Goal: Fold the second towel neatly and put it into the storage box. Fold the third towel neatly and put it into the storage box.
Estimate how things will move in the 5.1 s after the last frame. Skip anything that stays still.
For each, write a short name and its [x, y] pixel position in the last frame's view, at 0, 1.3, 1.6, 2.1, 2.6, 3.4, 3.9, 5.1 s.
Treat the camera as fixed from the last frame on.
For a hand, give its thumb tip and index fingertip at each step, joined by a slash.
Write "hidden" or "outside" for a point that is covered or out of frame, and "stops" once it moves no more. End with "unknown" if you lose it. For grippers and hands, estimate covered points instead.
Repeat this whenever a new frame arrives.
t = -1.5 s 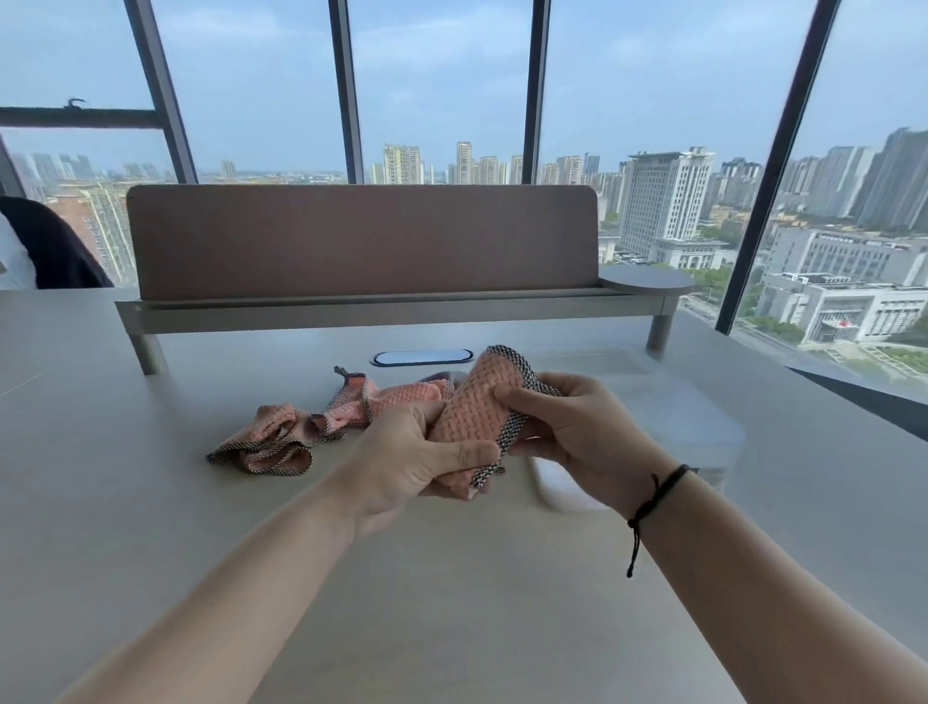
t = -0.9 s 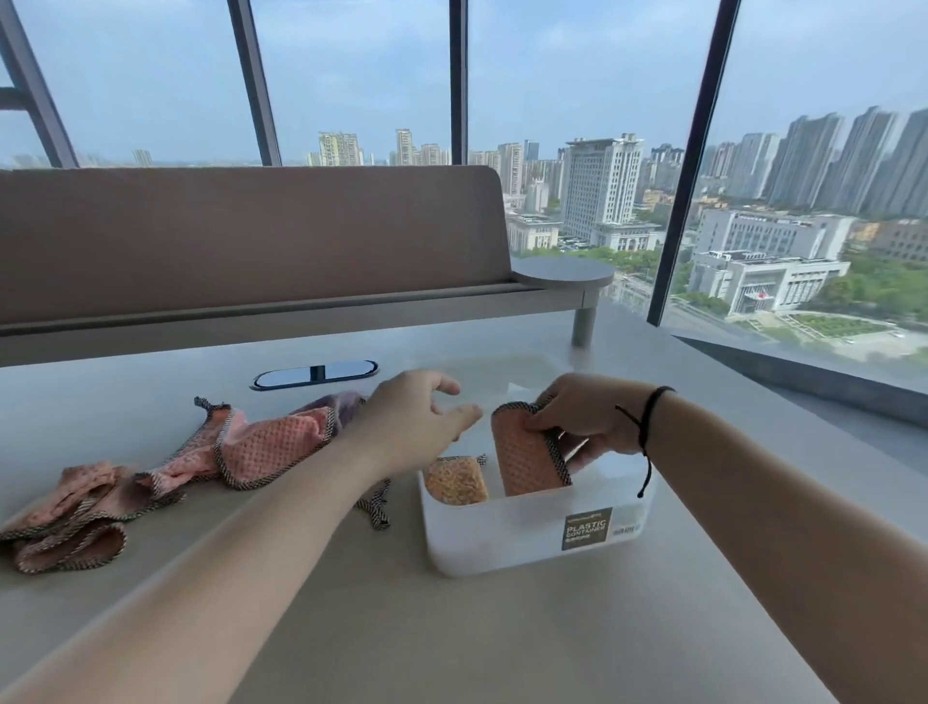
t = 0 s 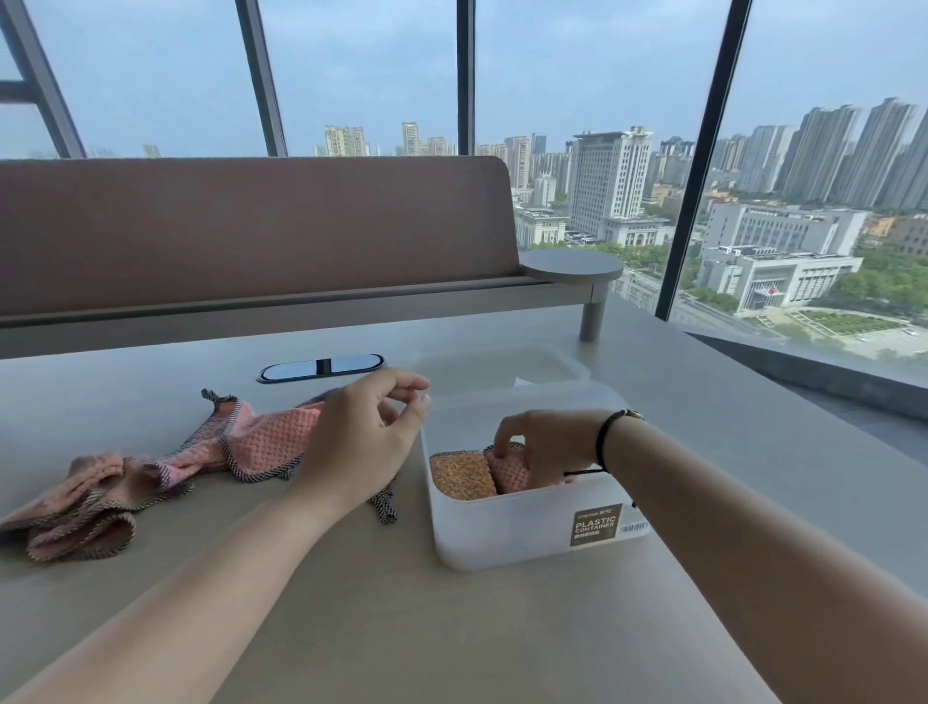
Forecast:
purple towel: [336, 414] [334, 489] [331, 492] [269, 501] [281, 658] [296, 603] [239, 588] [241, 624]
left hand: [422, 395]/[429, 383] [198, 599]/[224, 547] [171, 556]/[168, 570] [128, 532]/[82, 565] [130, 639]/[139, 640] [72, 534]/[68, 528] outside outside
right hand: [537, 480]/[501, 457] [179, 550]/[208, 573] [224, 590]/[207, 576] [286, 442]/[252, 479] [218, 539]/[225, 563] [361, 478]/[335, 475] [321, 476]/[304, 469] [398, 582]/[341, 606]

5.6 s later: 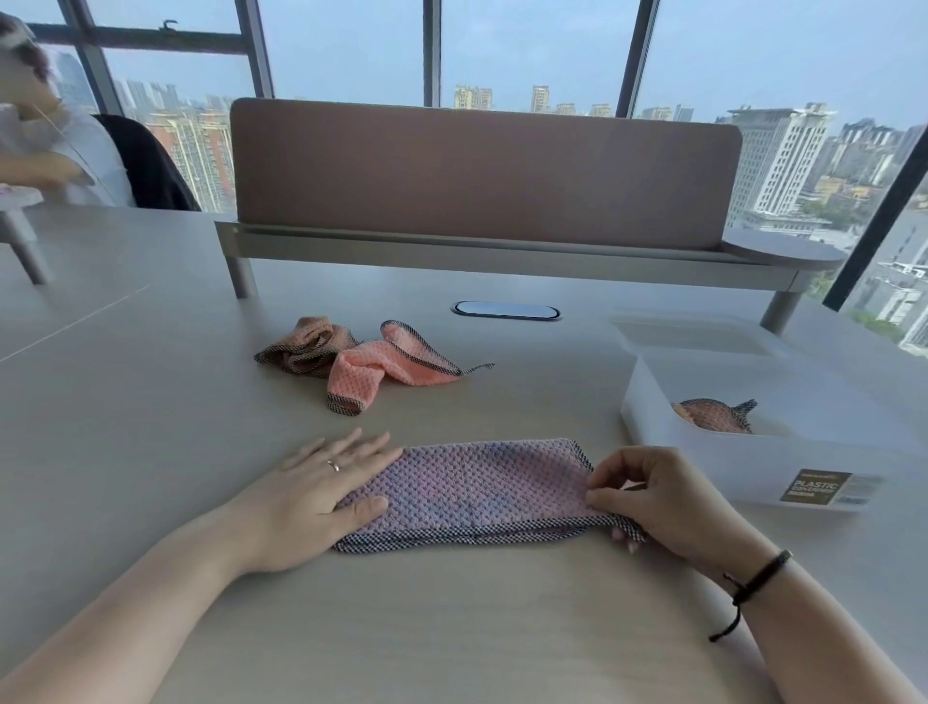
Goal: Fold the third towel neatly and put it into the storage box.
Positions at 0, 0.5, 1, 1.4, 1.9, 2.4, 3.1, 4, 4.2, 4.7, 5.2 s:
purple towel: [476, 494] [467, 505] [458, 509] [460, 509] [487, 484] [501, 469] [494, 488] [489, 452] [488, 452] [491, 452] [477, 453]
left hand: [384, 501]/[410, 455] [401, 529]/[406, 484] [419, 536]/[441, 464] [420, 530]/[417, 486] [399, 550]/[421, 523] [451, 548]/[462, 523] [455, 489]/[449, 512] [455, 403]/[441, 416] [450, 404]/[437, 409] [485, 463]/[484, 418] [483, 487]/[486, 419]
right hand: [585, 500]/[593, 497] [544, 454]/[561, 449] [472, 484]/[499, 428] [488, 491]/[524, 455] [489, 468]/[513, 421] [508, 462]/[499, 409] [515, 540]/[542, 536] [496, 402]/[511, 410] [497, 401]/[513, 413] [497, 402]/[506, 383] [477, 499]/[478, 416]

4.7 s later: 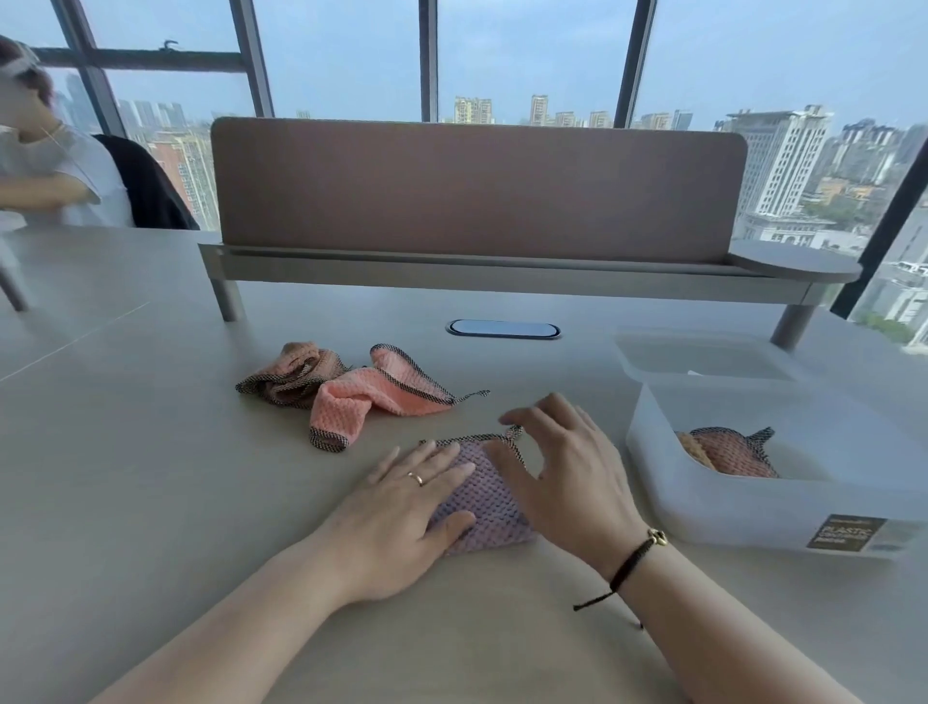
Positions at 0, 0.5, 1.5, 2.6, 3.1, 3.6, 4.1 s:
purple towel: [483, 496] [468, 498] [475, 475] [480, 464] [484, 479] [492, 471] [501, 478]
left hand: [476, 512]/[476, 455] [473, 539]/[478, 458] [465, 525]/[462, 460] [454, 437]/[436, 425] [494, 496]/[496, 436] [485, 481]/[498, 430] [519, 499]/[496, 440]
right hand: [487, 443]/[499, 418] [467, 553]/[470, 454] [511, 477]/[534, 491] [506, 450]/[523, 433] [475, 462]/[467, 432] [484, 484]/[484, 428] [518, 433]/[539, 463]

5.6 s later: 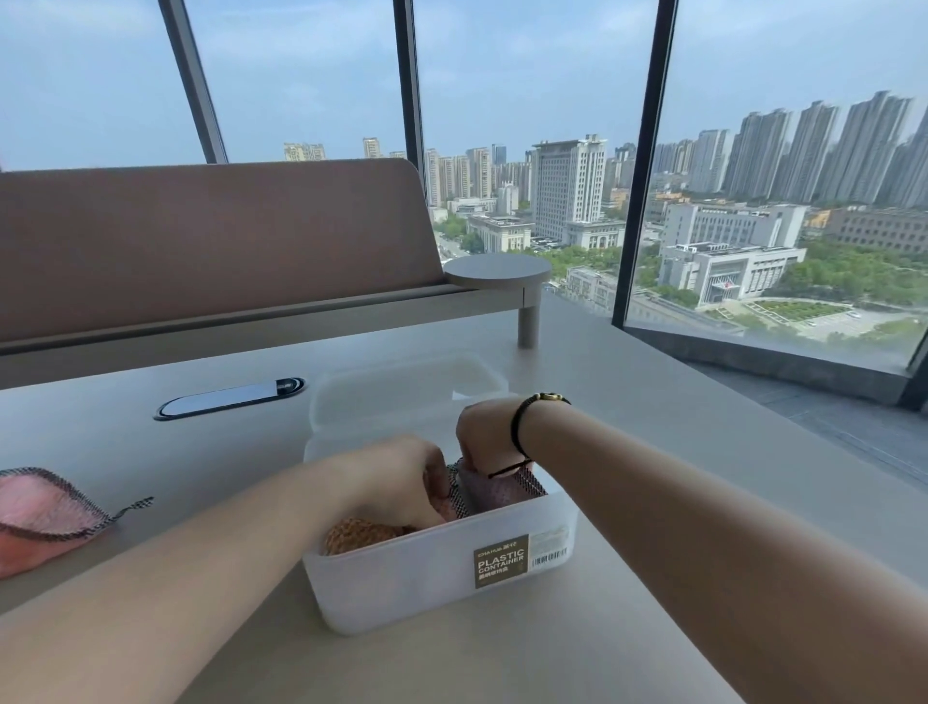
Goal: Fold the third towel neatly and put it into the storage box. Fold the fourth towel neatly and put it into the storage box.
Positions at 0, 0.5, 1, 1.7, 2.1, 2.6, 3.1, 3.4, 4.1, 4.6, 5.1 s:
dusty peach towel: [442, 508] [444, 505] [415, 492] stops
purple towel: [493, 488] [485, 487] [488, 470] stops
coral pink towel: [44, 520] [44, 520] [44, 520] [70, 512] [98, 548] [111, 610] [102, 600] [83, 682] [168, 646] [103, 653] [78, 674]
left hand: [457, 528]/[444, 497] [452, 521]/[450, 493] [415, 456]/[422, 449] outside outside outside outside outside outside outside outside
right hand: [487, 449]/[494, 462] [484, 489]/[483, 462] [450, 488]/[456, 432] outside outside outside/[34, 645] [100, 613]/[74, 612] outside [181, 520]/[157, 511] [92, 640]/[88, 628] outside

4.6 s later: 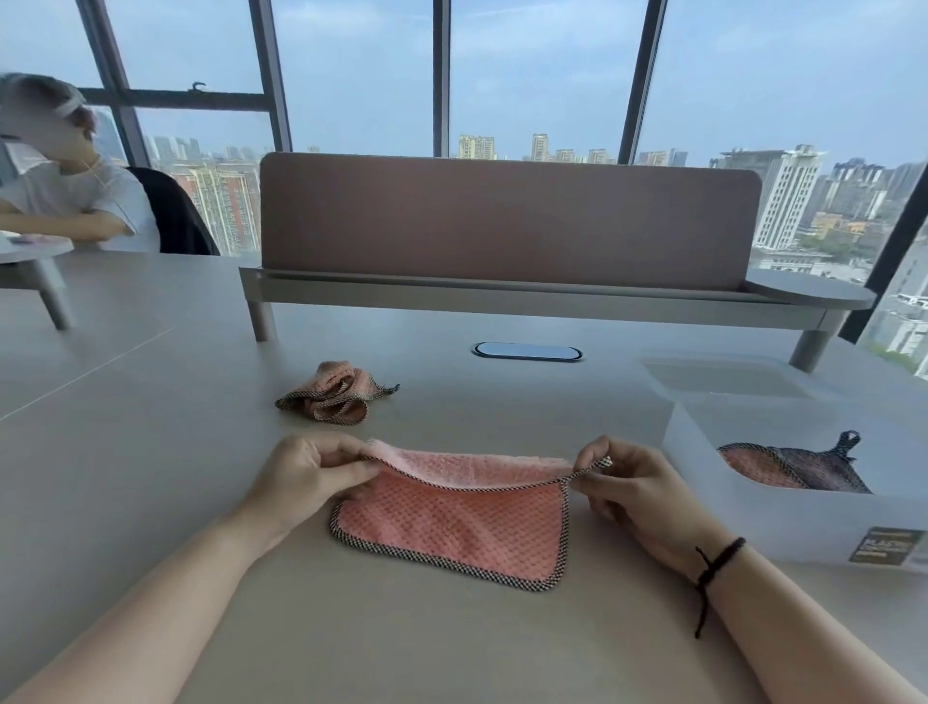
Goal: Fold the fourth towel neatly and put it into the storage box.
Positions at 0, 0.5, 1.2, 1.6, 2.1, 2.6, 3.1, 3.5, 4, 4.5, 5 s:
coral pink towel: [457, 508] [449, 520] [448, 523] [458, 516] [523, 515] [553, 511] [546, 500] [536, 495] [524, 493] [516, 473] [523, 470]
left hand: [376, 474]/[384, 464] [351, 466]/[351, 486] [409, 483]/[428, 448] [438, 517]/[434, 451] [501, 519]/[500, 502] [498, 569]/[523, 547] [486, 550]/[513, 520] [508, 558]/[508, 552] [479, 454]/[469, 486] [506, 445]/[489, 433] [504, 521]/[461, 393]
right hand: [564, 487]/[581, 478] [556, 579]/[557, 566] [489, 507]/[490, 491] [490, 490]/[527, 505] [481, 474]/[513, 462] [500, 503]/[494, 448] [527, 503]/[535, 465] [518, 506]/[510, 465] [529, 498]/[538, 509] [524, 435]/[532, 446] [526, 430]/[533, 445]

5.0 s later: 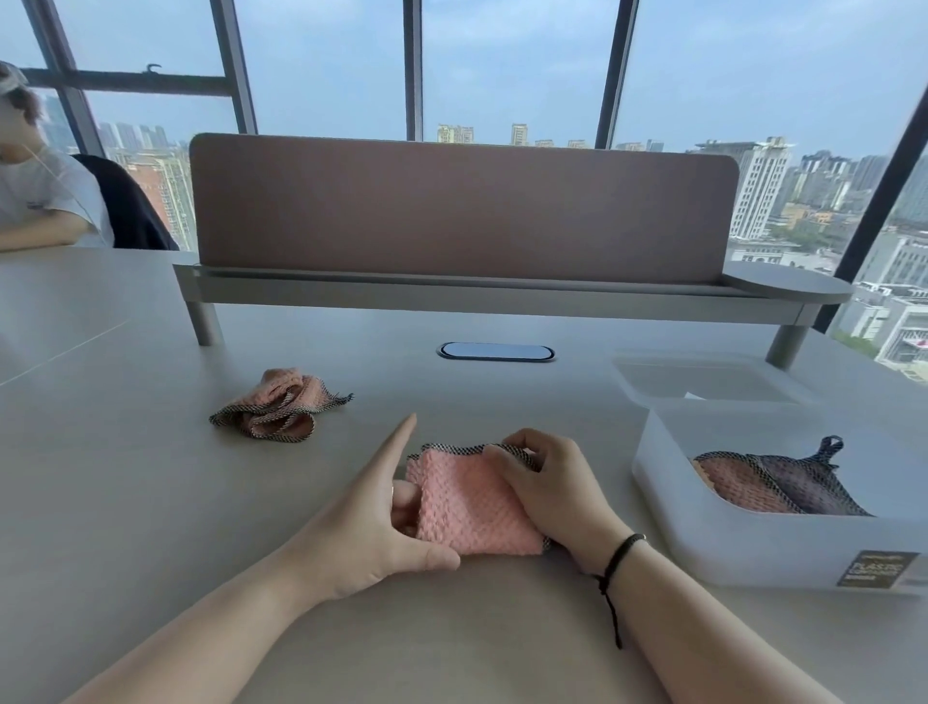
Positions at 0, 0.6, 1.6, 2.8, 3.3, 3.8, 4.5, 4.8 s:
coral pink towel: [476, 502] [462, 540] [473, 512] [466, 517] [467, 506] [467, 508] [472, 484] [469, 484]
left hand: [458, 557]/[411, 407] [461, 600]/[424, 596] [439, 464]/[418, 479] [477, 577]/[466, 469] [459, 527]/[463, 519] [460, 521]/[462, 515] [439, 467]/[433, 483] [439, 458]/[424, 476]
right hand: [486, 447]/[494, 462] [507, 612]/[494, 586] [482, 461]/[498, 470] [457, 562]/[462, 477] [479, 540]/[495, 543] [488, 549]/[508, 534] [498, 475]/[517, 492] [487, 466]/[524, 485]

